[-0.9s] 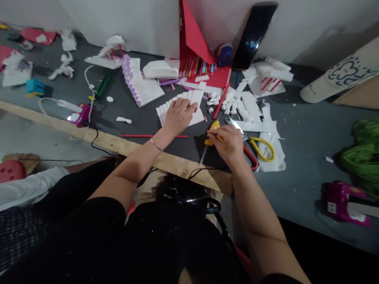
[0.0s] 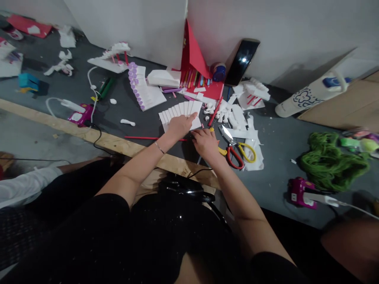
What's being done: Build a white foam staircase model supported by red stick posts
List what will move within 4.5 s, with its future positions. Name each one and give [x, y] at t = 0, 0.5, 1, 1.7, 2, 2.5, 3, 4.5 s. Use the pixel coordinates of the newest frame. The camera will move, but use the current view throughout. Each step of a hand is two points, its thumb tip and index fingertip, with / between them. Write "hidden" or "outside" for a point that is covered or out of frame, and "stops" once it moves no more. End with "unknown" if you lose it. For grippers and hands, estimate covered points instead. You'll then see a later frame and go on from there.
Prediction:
left hand: [188, 122]/[193, 114] [187, 125]/[194, 115] [186, 124]/[193, 116] [188, 122]/[192, 115] [188, 121]/[188, 115] [173, 128]/[169, 118] [174, 127]/[174, 125] [187, 111]/[176, 111]
right hand: [194, 139]/[190, 133] [190, 139]/[188, 132] [212, 152]/[209, 145] [215, 149]/[211, 145] [213, 150]/[209, 145] [213, 148]/[209, 145] [218, 127]/[210, 119] [199, 106]/[194, 107]

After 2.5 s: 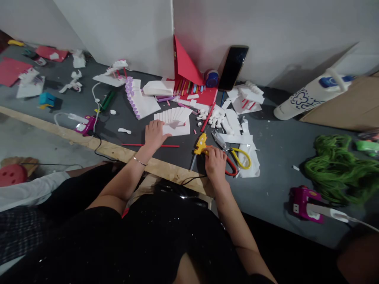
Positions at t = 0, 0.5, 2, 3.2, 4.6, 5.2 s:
white foam staircase model: [174, 121] [173, 121] [172, 121] [178, 126] [181, 119] [182, 126]
yellow hot glue gun: [201, 145] [201, 145] [201, 145] [201, 145] [211, 143] [209, 146]
left hand: [168, 135]/[164, 126] [168, 134]/[168, 133] [174, 121]/[165, 121] [170, 108]/[174, 107] [176, 125]/[179, 126] [174, 130]/[182, 134]
right hand: [207, 155]/[203, 151] [208, 134]/[201, 127] [188, 115]/[185, 116] [191, 120]/[184, 120] [213, 155]/[217, 142] [192, 147]/[201, 151]

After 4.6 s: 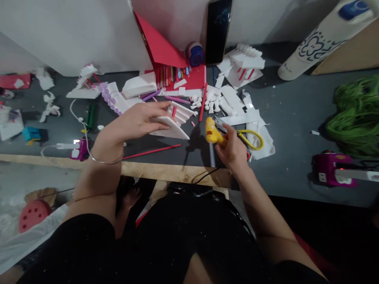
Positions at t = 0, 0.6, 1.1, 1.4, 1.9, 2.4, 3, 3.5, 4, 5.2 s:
white foam staircase model: [174, 120] [177, 128] [178, 132] [179, 133] [179, 134] [179, 135] [179, 136] [180, 137] [178, 141] [168, 136]
yellow hot glue gun: [213, 133] [213, 142] [209, 142] [210, 141] [208, 144] [208, 147] [204, 148] [204, 148] [203, 149] [214, 140]
left hand: [169, 129]/[173, 128] [169, 137]/[179, 136] [168, 139]/[180, 139] [168, 142]/[179, 141] [169, 143]/[179, 143] [167, 144]/[178, 142] [168, 145]/[178, 144] [168, 142]/[178, 144] [172, 147]/[175, 147] [167, 138]/[168, 133]
right hand: [219, 145]/[220, 129] [195, 149]/[206, 149] [191, 150]/[205, 151] [192, 150]/[206, 150] [191, 146]/[209, 149] [196, 149]/[203, 148] [200, 145]/[206, 152] [200, 147]/[204, 147] [205, 145]/[204, 148] [206, 143]/[212, 142]

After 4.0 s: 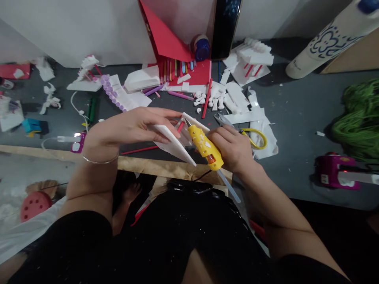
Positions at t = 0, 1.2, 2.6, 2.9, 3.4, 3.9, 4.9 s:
white foam staircase model: [181, 136] [171, 132] [184, 128] [182, 129] [180, 131] [179, 132] [166, 105]
yellow hot glue gun: [205, 146] [216, 137] [200, 138] stops
left hand: [175, 142]/[177, 143] [170, 133]/[171, 129] [177, 137]/[187, 136] [175, 139]/[186, 135] [175, 140]/[183, 135] [178, 140]/[178, 127] [177, 115]/[171, 89]
right hand: [207, 142]/[207, 145] [208, 140]/[215, 139] [194, 120]/[188, 115] [192, 121]/[187, 116] [190, 123]/[187, 119] [191, 125]/[187, 121] [205, 112]/[202, 103]

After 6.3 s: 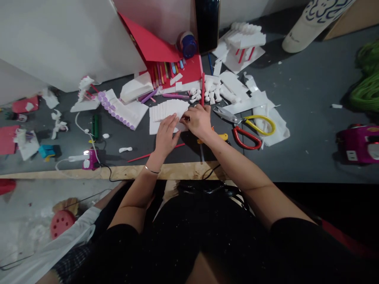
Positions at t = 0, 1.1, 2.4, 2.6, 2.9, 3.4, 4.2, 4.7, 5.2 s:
white foam staircase model: [169, 116] [167, 119] [168, 125] [165, 126] [162, 131] [164, 128] [165, 126] [161, 130] [161, 128]
left hand: [180, 132]/[179, 118] [168, 126]/[168, 114] [164, 130]/[153, 113] [163, 131]/[149, 115] [166, 132]/[148, 118] [167, 117]/[171, 105] [170, 116]/[175, 105] [155, 117]/[153, 105] unknown
right hand: [180, 117]/[181, 121] [197, 107]/[193, 108] [207, 96]/[203, 96] [206, 97]/[202, 96] [191, 111]/[187, 109] [178, 112]/[180, 112] [178, 111]/[182, 112] [189, 113]/[186, 108] [187, 109]/[183, 107]

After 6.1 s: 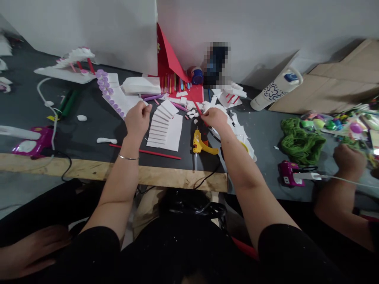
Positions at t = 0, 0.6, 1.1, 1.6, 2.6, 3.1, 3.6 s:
shorter thick red stick: [201, 114] [192, 113] [199, 124] [204, 127] [231, 112] stops
long thin red stick: [145, 151] [145, 151] [145, 151] [145, 151] [145, 151] [146, 146] [151, 140]
left hand: [147, 106]/[147, 115] [155, 108]/[155, 113] [183, 126]/[184, 119] [189, 131]/[187, 128] [161, 158]/[161, 158] [161, 140]/[162, 143] [162, 132]/[164, 135]
right hand: [202, 118]/[203, 120] [204, 122]/[205, 121] [203, 125]/[202, 124] [206, 128]/[207, 124] [212, 137]/[209, 132] [204, 150]/[199, 141] [200, 151]/[195, 140]

